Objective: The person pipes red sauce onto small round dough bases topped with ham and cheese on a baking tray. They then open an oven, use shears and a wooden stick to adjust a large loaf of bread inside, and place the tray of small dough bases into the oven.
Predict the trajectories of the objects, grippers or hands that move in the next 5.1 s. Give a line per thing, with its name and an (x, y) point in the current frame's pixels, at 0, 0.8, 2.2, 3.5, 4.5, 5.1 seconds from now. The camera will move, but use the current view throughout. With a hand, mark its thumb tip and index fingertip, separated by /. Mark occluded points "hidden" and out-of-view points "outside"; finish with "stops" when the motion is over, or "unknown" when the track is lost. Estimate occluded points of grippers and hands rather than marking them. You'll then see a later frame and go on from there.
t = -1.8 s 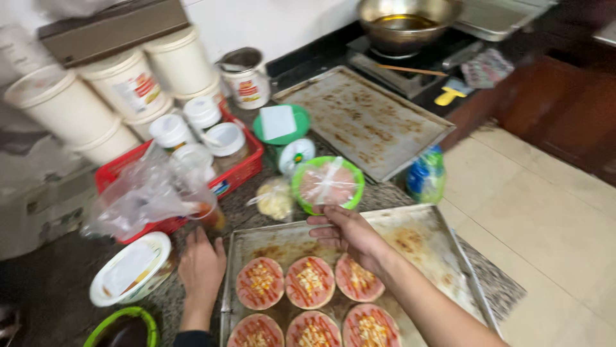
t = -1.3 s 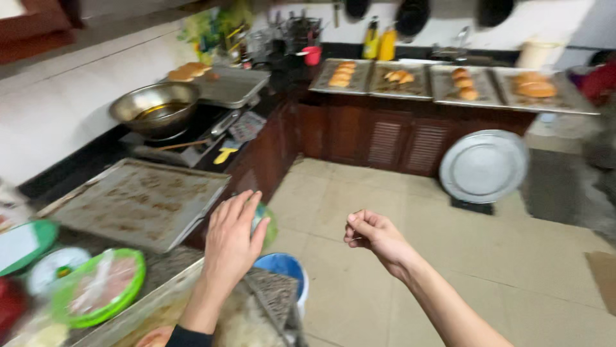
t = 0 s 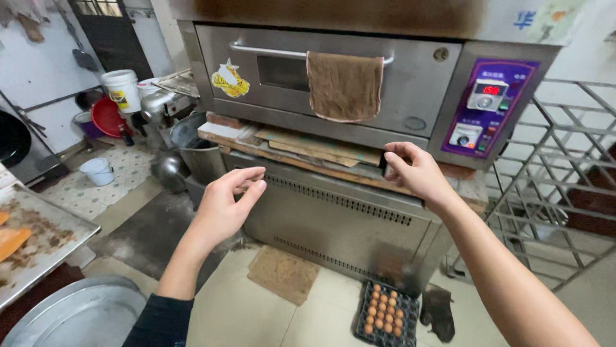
steel oven door: (318, 82) (318, 82) (299, 77) (280, 59) stops
brown towel: (345, 87) (345, 87) (357, 104) (360, 112) stops
red and black pliers (shears): hidden outside outside outside (507, 292) hidden
left hand: (261, 183)/(260, 168) (287, 72)/(293, 75) (288, 73)/(294, 78) (241, 16)/(246, 29) (404, 183)/(411, 199) unknown
right hand: (387, 155)/(385, 148) (358, 83)/(369, 61) (353, 95)/(363, 82) (286, 3)/(299, 5) (491, 276)/(466, 286) unknown

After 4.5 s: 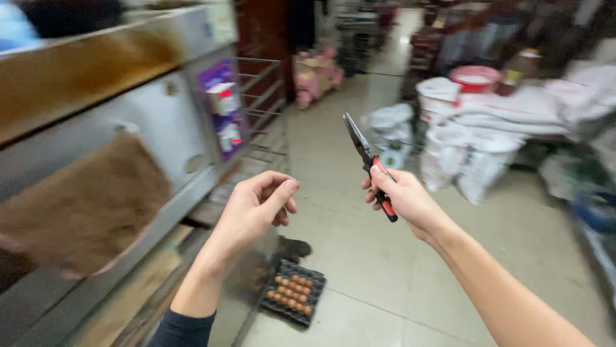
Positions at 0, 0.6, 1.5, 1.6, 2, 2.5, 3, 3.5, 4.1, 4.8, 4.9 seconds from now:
red and black pliers (shears): (372, 168) outside hidden hidden hidden hidden outside outside outside (235, 233) (208, 210)
left hand: (292, 184)/(297, 190) outside outside outside outside outside outside outside unknown
right hand: (372, 167)/(363, 188) outside unknown

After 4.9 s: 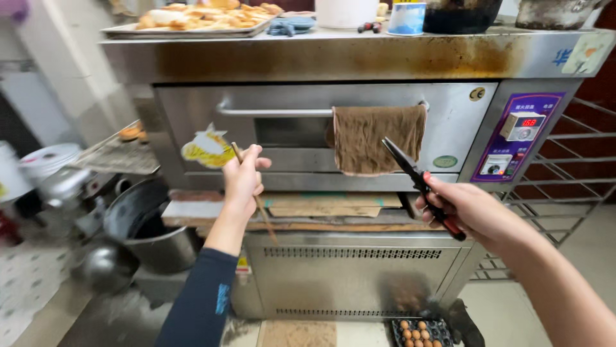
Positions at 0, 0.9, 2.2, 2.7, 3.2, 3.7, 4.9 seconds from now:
steel oven door: (322, 130) (314, 140) (328, 193) stops
brown towel: (377, 140) (369, 163) (378, 232) stops
red and black pliers (shears): (424, 186) (407, 152) (363, 161) (336, 156) (328, 155) (340, 160) (440, 186)
wooden stick: (254, 191) (300, 168) hidden (215, 125) (242, 107) (263, 120) (279, 165)
metal baking tray: hidden hidden (322, 120) (322, 120) (305, 121) (313, 122) (351, 163)
large sesame bread loaf: hidden hidden (317, 110) (317, 110) (299, 112) (306, 112) (351, 150)
left hand: (255, 148)/(258, 154) (284, 139)/(289, 143) (243, 205)/(243, 209) (215, 134)/(219, 143) (223, 124)/(242, 128) (242, 159)/(248, 157) (251, 177)/(255, 174)
right hand: (433, 177)/(427, 208) (420, 142)/(410, 172) (361, 149)/(367, 164) (334, 147)/(339, 158) (327, 146)/(332, 156) (337, 152)/(343, 160) (445, 176)/(450, 203)

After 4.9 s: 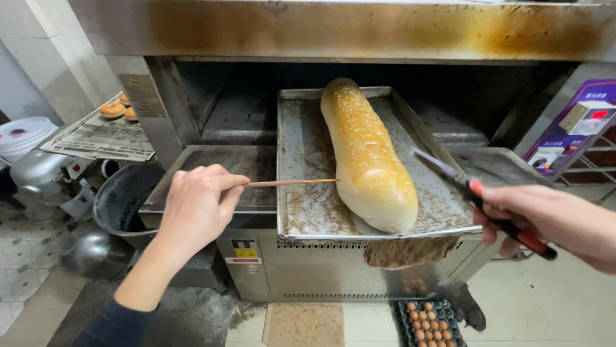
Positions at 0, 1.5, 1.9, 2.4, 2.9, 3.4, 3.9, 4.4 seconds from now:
red and black pliers (shears): (476, 198) (493, 158) (489, 144) (482, 148) (496, 155) (454, 175) (444, 173) (470, 198)
wooden stick: (274, 183) (372, 137) (513, 212) (452, 187) (431, 188) (483, 196) (376, 337) outside
metal baking tray: (366, 162) (366, 162) (366, 162) (366, 162) (366, 162) (366, 162) (355, 172) (393, 211)
large sesame bread loaf: (368, 156) (368, 156) (368, 156) (375, 160) (380, 164) (501, 170) (396, 178) (460, 250)
left hand: (239, 189)/(243, 184) (380, 194)/(374, 159) (543, 226)/(534, 225) (478, 190)/(472, 190) (467, 184)/(456, 189) (498, 196)/(481, 190) (364, 345)/(365, 330) outside
right hand: (485, 188)/(486, 219) (500, 144)/(495, 181) (490, 131)/(503, 155) (479, 135)/(491, 157) (494, 142)/(506, 164) (439, 164)/(456, 177) (433, 168)/(450, 182) (458, 186)/(478, 202)

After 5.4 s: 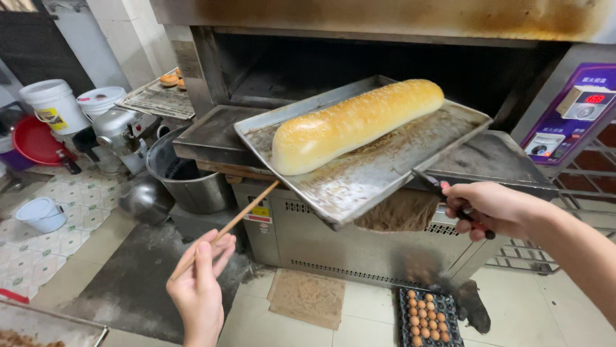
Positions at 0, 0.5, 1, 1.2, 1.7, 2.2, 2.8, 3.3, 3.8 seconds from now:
red and black pliers (shears): (450, 200) (353, 182) (344, 162) (466, 154) (481, 142) (449, 129) (480, 154) (434, 220) (332, 220)
wooden stick: (231, 225) (202, 165) (255, 204) (295, 215) (335, 205) (339, 218) (301, 214) (225, 182) (174, 194)
metal baking tray: (364, 145) (368, 129) (325, 123) (325, 123) (325, 123) (321, 127) (349, 130) (342, 139) (297, 134)
large sesame bread loaf: (356, 123) (365, 108) (331, 105) (331, 105) (331, 105) (325, 110) (356, 113) (341, 130) (294, 126)
left hand: (202, 246)/(214, 235) (182, 193)/(187, 182) (238, 226)/(244, 213) (281, 230)/(288, 217) (328, 225)/(328, 211) (333, 235)/(333, 220) (286, 230)/(293, 216) (205, 192)/(216, 183) (165, 205)/(170, 191)
right hand: (440, 185)/(462, 208) (349, 170)/(358, 189) (345, 149)/(356, 171) (461, 140)/(466, 171) (474, 131)/(489, 147) (442, 121)/(456, 132) (472, 148)/(488, 162) (428, 205)/(449, 225) (328, 201)/(337, 224)

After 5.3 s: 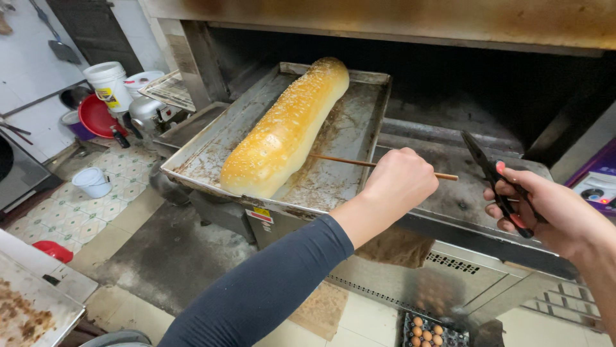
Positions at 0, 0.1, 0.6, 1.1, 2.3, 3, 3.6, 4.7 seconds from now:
red and black pliers (shears): (497, 182) (496, 183) (484, 186) (424, 171) (309, 257) (301, 224) (330, 135) (322, 106)
wooden stick: (383, 166) (380, 167) (349, 170) (253, 102) (165, 117) (148, 122) (199, 85) (215, 39)
metal baking tray: (298, 137) (298, 137) (298, 137) (298, 137) (298, 137) (248, 116) (283, 77) (229, 20)
large sesame bread loaf: (287, 127) (284, 127) (275, 132) (284, 124) (284, 124) (238, 108) (280, 69) (229, 14)
left hand: (411, 180)/(407, 182) (410, 180)/(405, 181) (387, 180)/(383, 183) (238, 85)/(234, 82) (132, 121)/(148, 116) (119, 127)/(138, 119) (183, 90)/(195, 84) (199, 51)/(205, 43)
right hand: (504, 164)/(496, 195) (504, 163)/(500, 195) (492, 167)/(489, 197) (427, 166)/(430, 194) (315, 238)/(308, 281) (302, 212)/(301, 243) (328, 126)/(330, 137) (324, 99)/(328, 117)

